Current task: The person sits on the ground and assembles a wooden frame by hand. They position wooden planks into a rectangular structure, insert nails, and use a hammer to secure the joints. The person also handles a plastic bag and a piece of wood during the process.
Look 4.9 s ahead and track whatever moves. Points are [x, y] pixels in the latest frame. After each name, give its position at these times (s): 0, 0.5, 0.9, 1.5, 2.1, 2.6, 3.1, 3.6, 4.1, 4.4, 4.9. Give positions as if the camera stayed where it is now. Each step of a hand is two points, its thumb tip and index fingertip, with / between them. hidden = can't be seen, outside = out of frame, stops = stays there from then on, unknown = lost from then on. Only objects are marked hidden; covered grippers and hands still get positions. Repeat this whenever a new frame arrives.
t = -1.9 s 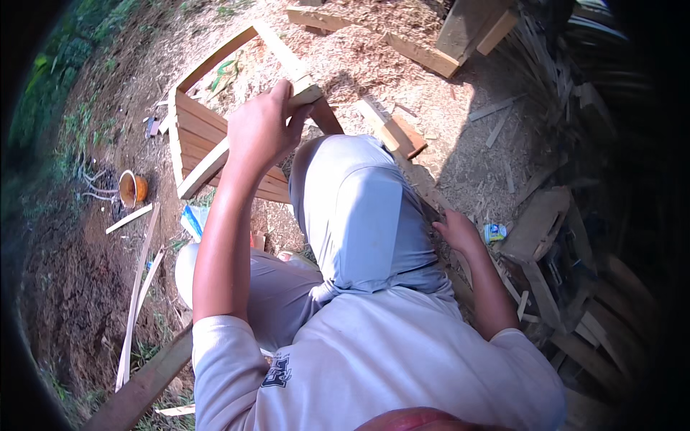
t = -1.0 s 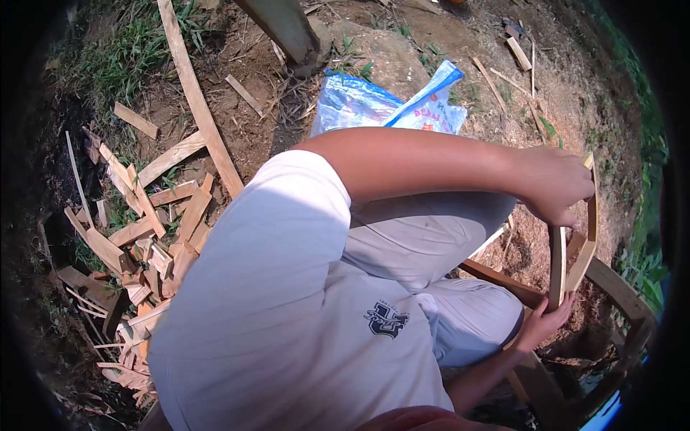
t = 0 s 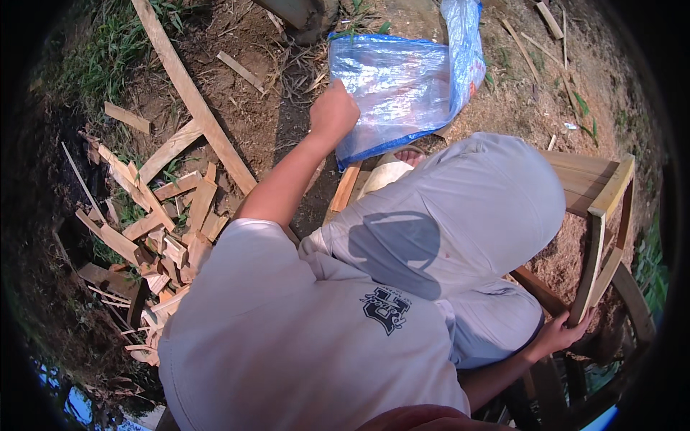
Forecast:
blue-edged plastic rice bag: [401, 86] [398, 89] [398, 87] [399, 89] [398, 96] [397, 95] [401, 98] [399, 100] [400, 104] [406, 99] [406, 101]
left hand: [354, 100]/[345, 93] [352, 137]/[344, 126] [370, 120]/[359, 108] [358, 121]/[349, 115] [332, 104]/[327, 104] [367, 101]/[363, 69] [358, 141]/[358, 89] [349, 150]/[338, 99] [348, 158]/[346, 110] [348, 147]/[359, 99] [349, 148]/[349, 98]

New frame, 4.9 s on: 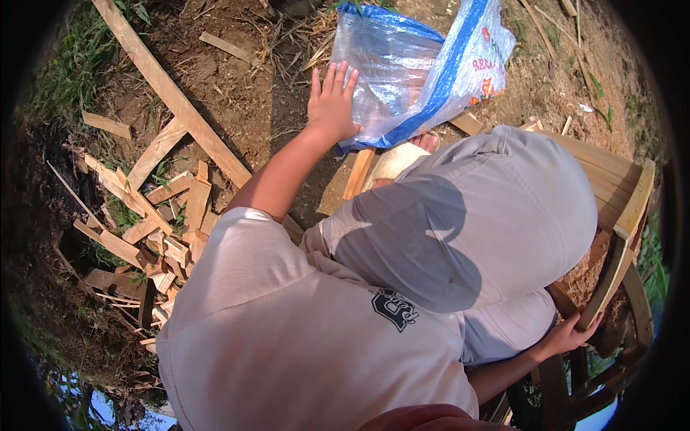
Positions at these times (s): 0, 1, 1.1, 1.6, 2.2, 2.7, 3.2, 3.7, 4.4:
wooden frame with slatted panel: [615, 226] [593, 218] [599, 216] [611, 262] [609, 266] [608, 254] [610, 252] [613, 265] [602, 276]
blue-edged plastic rice bag: [418, 73] [412, 45] [453, 28] [542, 108] stops
left hand: [356, 125]/[354, 71] [354, 116]/[339, 100] [389, 62]/[382, 54] [586, 309]/[615, 294] [569, 301]/[585, 280] [568, 301]/[582, 282] [565, 297]/[578, 279] [572, 282]/[586, 266] [578, 283]/[592, 266]
right hand: [586, 309]/[601, 311] [574, 308]/[591, 308] [577, 302]/[597, 303] [570, 307]/[596, 302] [569, 296]/[597, 294] [567, 291]/[593, 288] [563, 296]/[589, 294] [573, 288]/[598, 290] [581, 283]/[603, 284]

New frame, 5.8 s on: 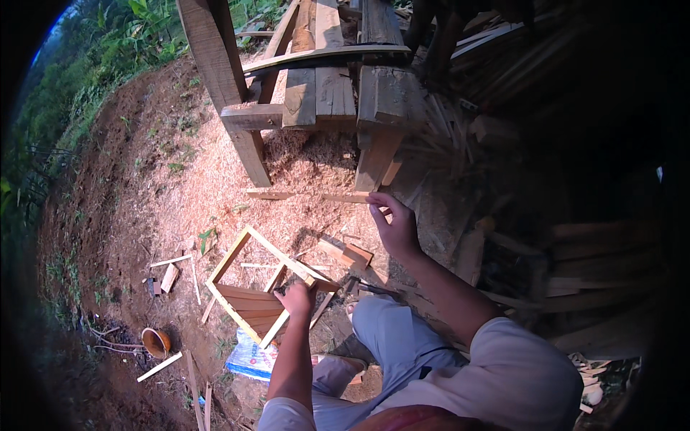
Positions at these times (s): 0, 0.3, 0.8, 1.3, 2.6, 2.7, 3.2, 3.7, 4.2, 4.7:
wooden frame with slatted panel: [262, 289] [263, 291] [266, 293] [268, 296] [265, 305] stops
small bunch of nails: hidden hidden hidden hidden [381, 76] [381, 77] [401, 78] [400, 75] [390, 78] [400, 74]
left hand: [314, 286]/[301, 287] [316, 290]/[291, 285] [315, 300]/[291, 295] [312, 307]/[287, 306] [314, 319]/[281, 315] stops
right hand: [371, 208]/[371, 195] [423, 77]/[425, 75] [401, 90]/[412, 85] [403, 95]/[413, 86] [390, 75]/[391, 71] [390, 77]/[392, 73] [411, 75]/[410, 70] [410, 73]/[409, 69] [389, 76]/[390, 74] [405, 68]/[404, 66]

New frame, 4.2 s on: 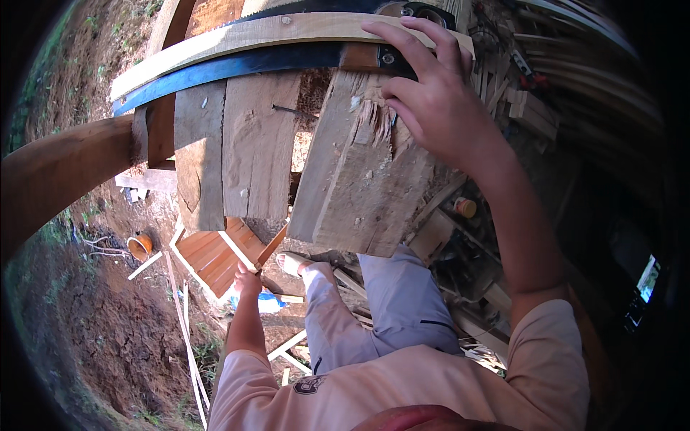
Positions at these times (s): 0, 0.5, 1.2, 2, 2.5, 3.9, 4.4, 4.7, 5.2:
small bunch of nails: [391, 106] [421, 97] [421, 100] [424, 95] [418, 99] [419, 101] [401, 111] [416, 99] [398, 109]
right hand: [393, 99]/[398, 95] [439, 85]/[439, 78] [436, 106]/[439, 92] [449, 95]/[445, 91] [437, 106]/[438, 100] [432, 109]/[438, 101] [414, 113]/[411, 110] [423, 99]/[418, 88] [407, 120]/[407, 100]

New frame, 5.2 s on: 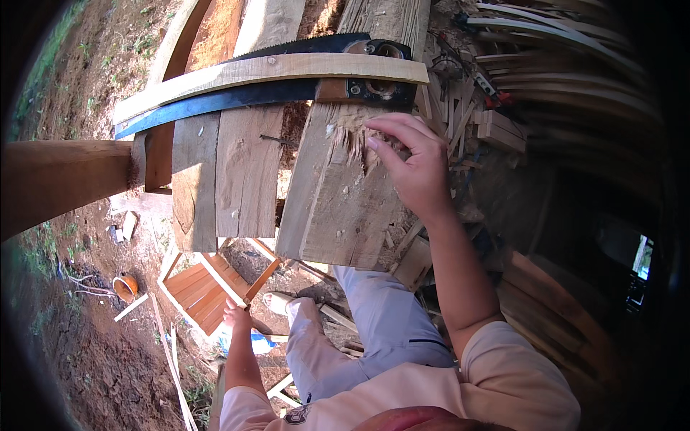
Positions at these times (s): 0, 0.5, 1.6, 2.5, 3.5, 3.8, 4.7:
small bunch of nails: [368, 133] [385, 124] [402, 106] [392, 107] hidden hidden hidden
left hand: [250, 307]/[224, 297] [251, 305]/[229, 296] [260, 305]/[231, 289] [248, 301]/[232, 288] [244, 299]/[237, 292] [257, 297]/[243, 292] [252, 298]/[243, 294]
right hand: [376, 142]/[375, 124] [394, 131]/[390, 117] [409, 108]/[407, 99] [398, 111]/[397, 100] [399, 133]/[404, 124] [363, 166]/[374, 152] [360, 154]/[370, 144]

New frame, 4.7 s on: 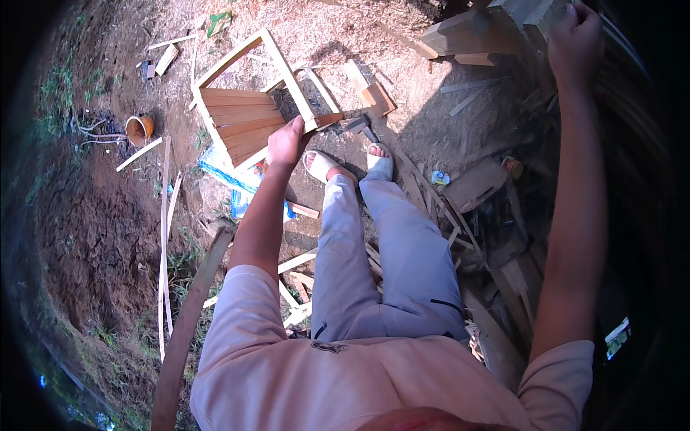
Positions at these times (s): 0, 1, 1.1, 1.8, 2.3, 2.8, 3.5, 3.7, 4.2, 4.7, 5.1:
wooden frame with slatted panel: [261, 102] [261, 112] [266, 110] [264, 122] [263, 136] [264, 141] [271, 147] stops
small bunch of nails: hidden hidden hidden [308, 112] [310, 112] [310, 97] hidden hidden hidden [306, 119] [305, 117]
left hand: [312, 134]/[302, 124] [315, 126]/[301, 120] [316, 120]/[300, 115] [305, 108]/[289, 98] [307, 116]/[298, 108] [307, 123]/[301, 117] [306, 126]/[301, 121] [308, 125]/[302, 120] stops

